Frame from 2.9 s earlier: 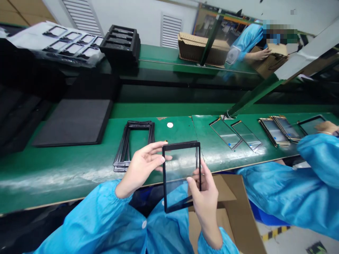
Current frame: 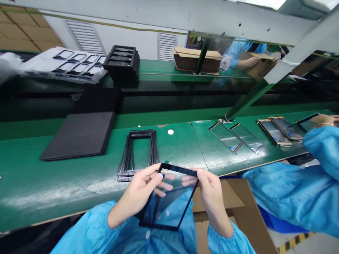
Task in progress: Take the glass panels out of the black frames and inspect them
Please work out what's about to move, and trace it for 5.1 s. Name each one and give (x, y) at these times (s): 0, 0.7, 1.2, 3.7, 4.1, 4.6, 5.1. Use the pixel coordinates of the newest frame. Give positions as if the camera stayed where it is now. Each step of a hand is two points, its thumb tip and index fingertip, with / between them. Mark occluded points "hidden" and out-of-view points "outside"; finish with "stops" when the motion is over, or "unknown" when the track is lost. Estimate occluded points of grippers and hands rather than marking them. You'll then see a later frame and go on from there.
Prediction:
glass panel in black frame: (169, 197) (171, 200) (170, 182) (74, 137) stops
black-bordered glass panel: (226, 137) (226, 137) (226, 137) (188, 180) (183, 181) (186, 182) (183, 181)
black plastic frame: (139, 153) (139, 153) (139, 153) (151, 176) (161, 175) (161, 178) (162, 183)
left hand: (166, 172)/(167, 168) (167, 180)/(172, 166) (154, 168)/(152, 158) (146, 158)/(151, 141) (153, 162)/(157, 148) (156, 164)/(161, 152) (157, 167)/(162, 152)
right hand: (197, 167)/(186, 173) (191, 171)/(183, 178) (207, 169)/(201, 162) (196, 180)/(203, 160) (190, 177)/(197, 160) stops

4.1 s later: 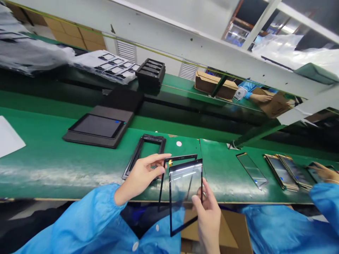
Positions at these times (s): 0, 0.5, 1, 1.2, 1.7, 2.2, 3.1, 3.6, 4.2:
black-bordered glass panel: (186, 196) (188, 198) (185, 195) (184, 194) (183, 196) (183, 192) (185, 213) (179, 195) (179, 201)
black plastic frame: (177, 182) (177, 184) (177, 190) (179, 190) (181, 189) (182, 189) (185, 213) (180, 195) (179, 201)
left hand: (166, 168)/(171, 156) (168, 171)/(174, 161) (168, 174)/(175, 161) (170, 174)/(173, 160) (170, 173)/(172, 159) (170, 171)/(172, 158) (172, 200)/(186, 181) (163, 177)/(158, 169) (172, 185)/(178, 185)
right hand: (194, 193)/(202, 179) (196, 195)/(203, 182) (194, 195)/(202, 182) (192, 196)/(200, 182) (192, 197)/(200, 183) (191, 197)/(200, 182) (183, 190)/(183, 180) (209, 187)/(200, 193) (204, 196)/(200, 192)

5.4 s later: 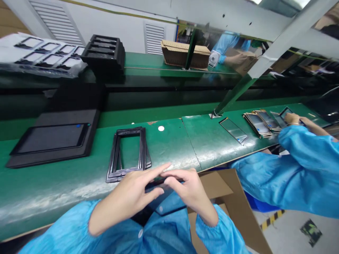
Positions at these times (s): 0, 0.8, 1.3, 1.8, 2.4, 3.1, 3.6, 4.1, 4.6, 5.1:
black-bordered glass panel: (167, 195) (166, 184) (62, 111) (63, 114) stops
black plastic frame: (167, 195) (166, 184) (62, 111) (63, 114) stops
black-bordered glass panel: (233, 131) (233, 131) (229, 130) (218, 145) (196, 173) (170, 182) (170, 187) (172, 191) (176, 188) (168, 186)
black plastic frame: (128, 152) (128, 152) (128, 152) (128, 152) (127, 154) (164, 180) (164, 172) (164, 173) (164, 178) (170, 182)
left hand: (161, 187)/(169, 164) (163, 171)/(170, 165) (27, 113)/(14, 103) (78, 116)/(76, 116) (117, 130)/(121, 123) (147, 165)/(152, 152) (147, 163)/(148, 151) (145, 164)/(148, 152) (149, 168)/(151, 155) (150, 167)/(151, 153)
right hand: (166, 176)/(162, 176) (182, 173)/(179, 168) (216, 128)/(222, 126) unknown

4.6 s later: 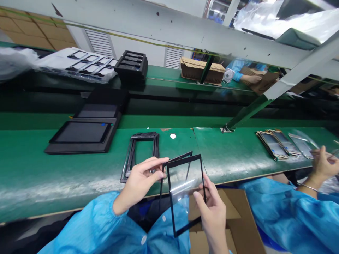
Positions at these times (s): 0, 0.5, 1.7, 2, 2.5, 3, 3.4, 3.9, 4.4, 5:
black-bordered glass panel: (188, 195) (181, 190) (181, 200) (184, 196) (178, 184) (180, 188) (177, 196) (173, 194) (186, 194) (182, 186)
black plastic frame: (176, 183) (180, 189) (177, 204) (178, 200) (173, 188) (172, 193) (175, 200) (169, 198) (174, 200) (174, 189)
left hand: (165, 171)/(168, 159) (166, 170)/(166, 157) (166, 179)/(168, 168) (169, 181)/(174, 167) (159, 169)/(157, 158) (157, 172)/(155, 156) (169, 179)/(175, 179) (168, 173)/(169, 166) (167, 175)/(171, 165) (162, 169)/(160, 159)
right hand: (196, 190)/(203, 174) (191, 189)/(198, 173) (198, 174)/(196, 170) (193, 177)/(191, 173) (211, 176)/(202, 183) (206, 182)/(202, 177) (200, 185)/(197, 183) (200, 174)/(188, 175) (199, 175)/(187, 183) (205, 179)/(201, 175)

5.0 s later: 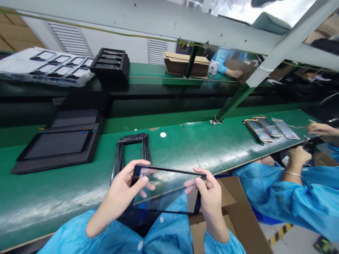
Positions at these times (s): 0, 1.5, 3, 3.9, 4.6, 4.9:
black-bordered glass panel: (167, 190) (181, 177) (168, 192) (172, 181) (148, 201) (92, 148)
black plastic frame: (167, 190) (181, 177) (168, 192) (172, 181) (148, 201) (92, 148)
left hand: (151, 173)/(149, 162) (163, 199)/(170, 178) (163, 181)/(168, 157) (142, 177)/(150, 175) (146, 186)/(155, 166) (79, 136)/(72, 124)
right hand: (197, 176)/(193, 171) (190, 171)/(202, 157) (180, 179)/(191, 161) (187, 184)/(189, 176) (163, 192)/(166, 185) (164, 168)/(168, 159)

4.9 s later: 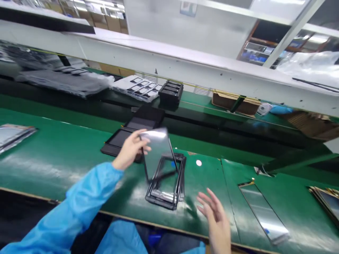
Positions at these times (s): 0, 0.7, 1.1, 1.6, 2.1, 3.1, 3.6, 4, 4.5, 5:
black-bordered glass panel: (159, 155) (149, 114) stops
black plastic frame: (159, 155) (149, 114) stops
black-bordered glass panel: (263, 212) (263, 212) (243, 213) (236, 234) (218, 251) outside (216, 252) (211, 244) (209, 239) (212, 238)
black plastic frame: (166, 180) (166, 180) (166, 180) (169, 174) (197, 209) (205, 214) (207, 222) (210, 235) stops
left hand: (150, 141)/(147, 131) (152, 111)/(151, 110) (163, 160)/(166, 156) (165, 158)/(167, 150) (189, 191)/(194, 178) (194, 199)/(206, 193) (195, 205)/(207, 196) (197, 208)/(202, 190) (197, 204)/(198, 184) (197, 203)/(198, 183)
right hand: (205, 202)/(206, 191) (242, 205)/(243, 201) (228, 221)/(236, 209) outside/(245, 243) (228, 242)/(236, 222) (226, 245)/(229, 220) (225, 244)/(232, 220) (223, 243)/(234, 222) (221, 240)/(231, 218) (221, 241)/(231, 220)

